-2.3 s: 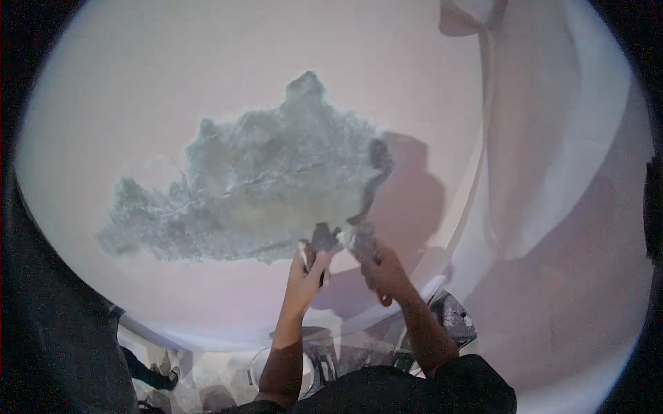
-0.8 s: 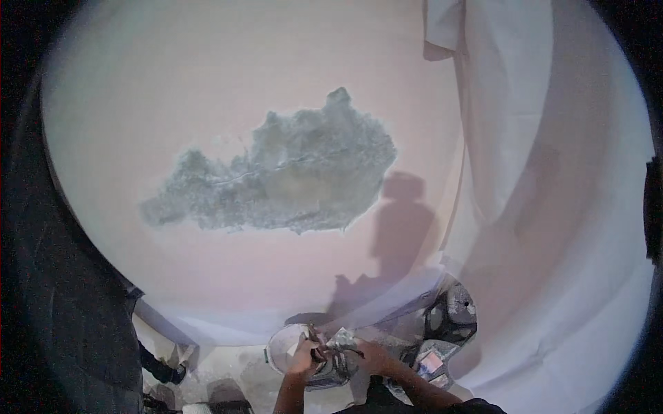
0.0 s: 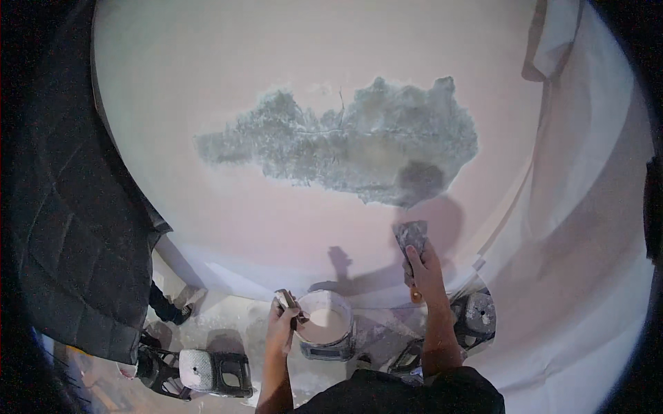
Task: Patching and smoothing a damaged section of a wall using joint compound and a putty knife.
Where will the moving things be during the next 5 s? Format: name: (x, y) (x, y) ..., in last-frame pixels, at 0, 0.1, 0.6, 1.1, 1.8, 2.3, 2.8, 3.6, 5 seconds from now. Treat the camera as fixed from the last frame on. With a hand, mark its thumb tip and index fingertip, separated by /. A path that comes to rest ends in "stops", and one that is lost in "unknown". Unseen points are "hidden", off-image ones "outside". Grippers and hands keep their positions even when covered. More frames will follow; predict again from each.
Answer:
putty knife with orange handle: (413, 259) (407, 246) (349, 168) (344, 152) (356, 150) (362, 151) (363, 152) (364, 158) (450, 158)
small scraper with brown sanding pad: (288, 303) (286, 295) (274, 238) (250, 224) (260, 227) (259, 224) (263, 224) (260, 224) (338, 213)
left hand: (295, 309)/(291, 299) (291, 300)/(288, 291) (279, 245)/(278, 236) (255, 230)/(255, 223) (265, 233)/(265, 225) (263, 230)/(263, 222) (268, 229)/(267, 221) (265, 228)/(264, 221) (342, 214)/(337, 209)
right hand: (409, 248)/(409, 249) (402, 234)/(402, 236) (341, 151)/(342, 158) (341, 136)/(344, 143) (351, 133)/(352, 140) (358, 134)/(360, 143) (358, 136)/(361, 144) (359, 141)/(362, 150) (449, 141)/(447, 149)

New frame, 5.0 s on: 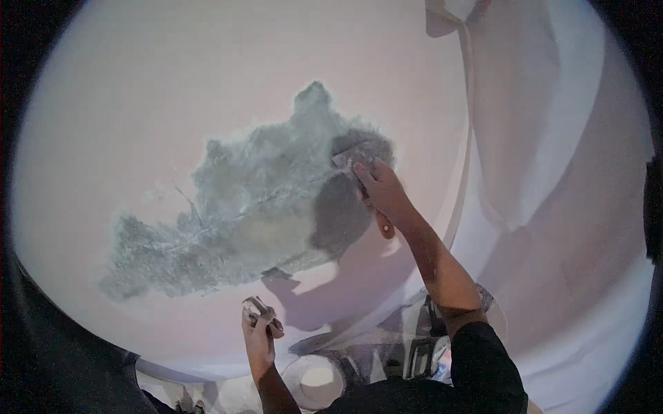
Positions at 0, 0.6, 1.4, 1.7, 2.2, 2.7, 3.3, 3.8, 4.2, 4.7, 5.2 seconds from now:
putty knife with orange handle: (367, 183) (348, 166) (338, 169) (322, 158) (349, 312) (408, 308) (394, 311) (381, 338) (359, 400) outside (354, 407)
small scraper with brown sanding pad: (262, 313) (255, 315) (263, 311) (246, 321) (292, 317) (385, 299) (351, 315) (369, 339) (332, 410) outside outside
left hand: (267, 313)/(259, 308) (265, 317)/(255, 308) (274, 312)/(263, 304) (257, 322)/(246, 314) (303, 315)/(297, 309) (395, 299)/(394, 297) (358, 313)/(351, 314) (381, 335)/(373, 333) (338, 410)/(334, 406) outside outside
right hand: (357, 162)/(359, 171) (337, 135)/(341, 151) (322, 150)/(326, 142) (307, 132)/(312, 143) (336, 318)/(331, 307) (406, 315)/(401, 307) (393, 317)/(380, 304) (384, 348)/(374, 342) (368, 409)/(358, 394) outside outside/(376, 405)

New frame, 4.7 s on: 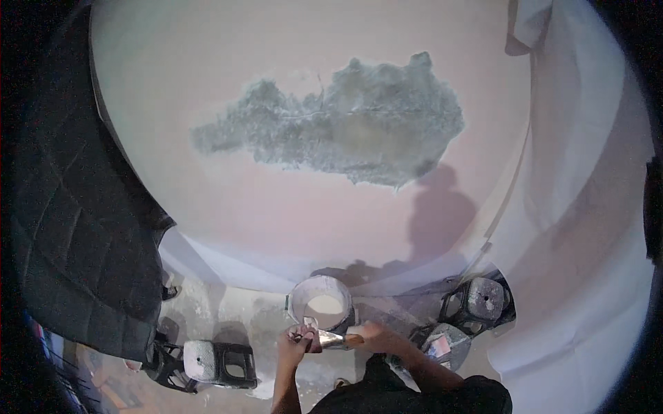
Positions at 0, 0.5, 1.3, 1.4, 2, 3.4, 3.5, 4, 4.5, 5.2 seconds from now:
putty knife with orange handle: (341, 339) (351, 308) (351, 129) (349, 128) (335, 125) (331, 126) (331, 125) (327, 120) (317, 120) (311, 123)
small scraper with brown sanding pad: (309, 334) (310, 313) (285, 238) (282, 237) (272, 223) (280, 225) (278, 227) (267, 229) (258, 235) (263, 234)
left hand: (312, 335)/(307, 334) (312, 314)/(310, 314) (284, 238)/(283, 236) (283, 237)/(282, 235) (271, 222)/(271, 220) (280, 224)/(282, 222) (277, 226)/(280, 224) (267, 228)/(270, 225) (257, 233)/(259, 232) (262, 232)/(265, 231)
right hand: (353, 345)/(352, 335) (359, 322)/(369, 319) (345, 148)/(349, 125) (343, 143)/(347, 120) (333, 137)/(337, 119) (326, 136)/(332, 122) (326, 135)/(331, 120) (323, 132)/(328, 119) (313, 134)/(318, 121) (307, 137)/(312, 124)

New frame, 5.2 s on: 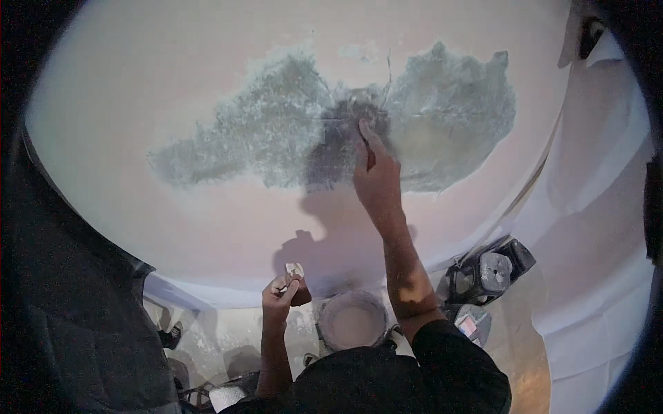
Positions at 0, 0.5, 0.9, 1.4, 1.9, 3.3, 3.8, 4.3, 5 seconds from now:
putty knife with orange handle: (365, 127) (359, 124) (317, 119) (285, 100) (324, 305) (464, 283) (385, 312) (313, 329) (326, 352)
small scraper with brown sanding pad: (296, 285) (292, 274) (284, 286) (253, 277) (273, 297) (436, 274) (353, 312) (284, 322) (211, 336)
left hand: (296, 283)/(297, 280) (293, 274)/(293, 269) (282, 287)/(283, 280) (250, 274)/(254, 273) (278, 291)/(278, 287) (439, 275)/(434, 268) (353, 311)/(346, 302) (283, 321)/(279, 315) (213, 336)/(211, 332)
right hand: (362, 151)/(364, 129) (357, 147)/(357, 126) (314, 138)/(318, 112) (284, 121)/(290, 87) (332, 323)/(336, 305) (476, 292)/(470, 282) (398, 321)/(396, 314) (338, 342)/(347, 332) (338, 345)/(340, 356)

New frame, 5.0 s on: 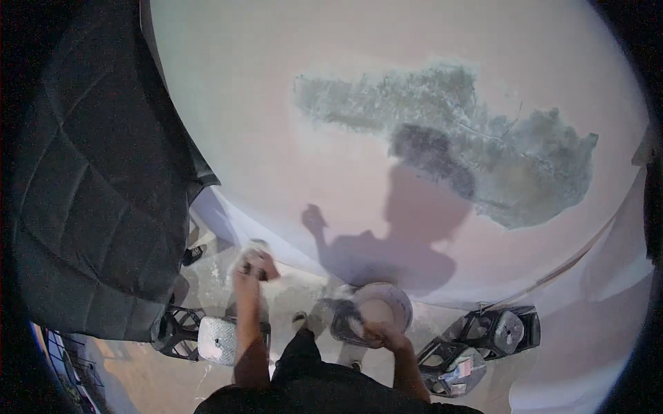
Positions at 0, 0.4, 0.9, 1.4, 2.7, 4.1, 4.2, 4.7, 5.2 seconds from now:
putty knife with orange handle: (357, 323) (385, 212) (361, 179) (384, 167) (359, 144) (373, 146) (355, 143) (376, 123) (377, 123)
small scraper with brown sanding pad: (260, 263) (281, 209) (294, 168) hidden (284, 132) (278, 139) (282, 139) stops
left hand: (262, 263)/(261, 260) (278, 207)/(277, 204) (293, 167)/(296, 158) (275, 99)/(282, 83) (286, 132)/(287, 126) (279, 135)/(278, 125) (284, 134)/(284, 126) (287, 142)/(282, 135) (287, 140)/(286, 136)
right hand: (371, 321)/(366, 333) (365, 233)/(370, 240) (347, 205)/(352, 207) (364, 188)/(373, 195) (352, 164)/(361, 142) (363, 155)/(366, 152) (362, 163)/(364, 149) (369, 144)/(378, 119) (368, 153)/(378, 127)

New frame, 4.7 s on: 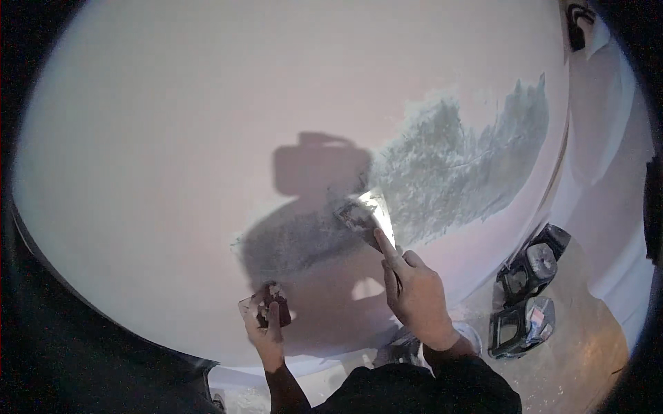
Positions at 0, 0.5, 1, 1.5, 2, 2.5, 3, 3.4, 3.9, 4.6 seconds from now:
putty knife with orange handle: (378, 233) (381, 233) (363, 230) (361, 251) (358, 242) (354, 238) (359, 240) (358, 234) (369, 235) (366, 224)
small scraper with brown sanding pad: (271, 306) (271, 305) (272, 300) (277, 295) (254, 306) (262, 309) (261, 312) (262, 311) (257, 303) (272, 288)
left hand: (272, 304)/(258, 297) (272, 303)/(264, 296) (275, 297)/(270, 286) (278, 295)/(268, 281) (255, 306)/(250, 302) (261, 313)/(248, 294) (260, 314)/(254, 296) (260, 314)/(253, 298) (255, 304)/(245, 289) (269, 291)/(262, 279)
right hand: (386, 263)/(380, 228) (396, 275)/(387, 238) (378, 266)/(373, 225) (372, 271)/(366, 235) (361, 267)/(354, 233) (360, 264)/(355, 230) (361, 260)/(358, 225) (365, 260)/(361, 223) (372, 257)/(368, 221) (371, 251)/(366, 215)

